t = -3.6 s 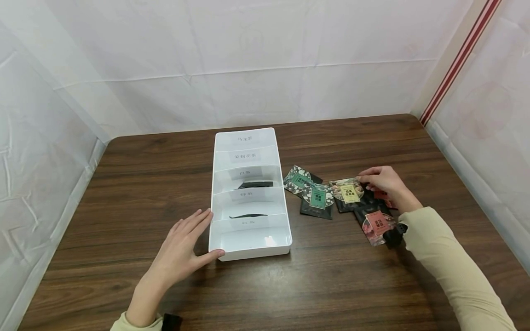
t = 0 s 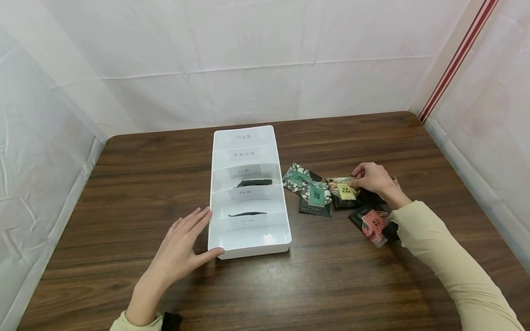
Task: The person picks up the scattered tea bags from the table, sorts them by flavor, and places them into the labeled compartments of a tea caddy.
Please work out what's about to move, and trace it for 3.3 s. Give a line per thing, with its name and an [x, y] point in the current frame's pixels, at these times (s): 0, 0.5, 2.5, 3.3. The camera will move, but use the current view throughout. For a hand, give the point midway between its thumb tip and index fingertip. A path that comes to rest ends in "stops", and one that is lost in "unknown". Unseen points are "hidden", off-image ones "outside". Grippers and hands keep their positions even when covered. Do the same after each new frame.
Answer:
yellow-label tea bag: [344, 191] [344, 192] [349, 165] [336, 143]
right hand: [342, 179] [345, 180] [352, 156] [343, 135]

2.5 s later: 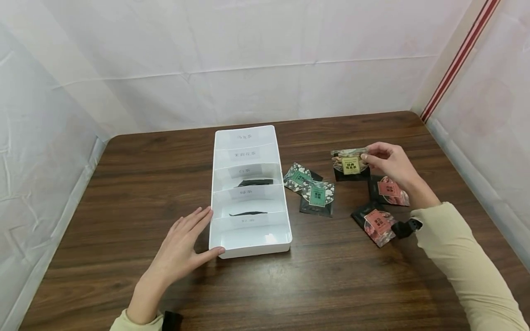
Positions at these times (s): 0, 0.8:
yellow-label tea bag: [350, 165] [337, 143]
right hand: [353, 156] [344, 135]

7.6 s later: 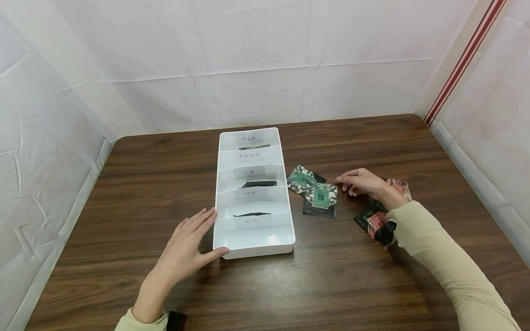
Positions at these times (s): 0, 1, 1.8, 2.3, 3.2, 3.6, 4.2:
green floral tea bag: [320, 198] [322, 198] [321, 181] [327, 168] [322, 148] [316, 142] hidden
right hand: [329, 179] [328, 187] [328, 171] [333, 160] [333, 144] [328, 139] unknown

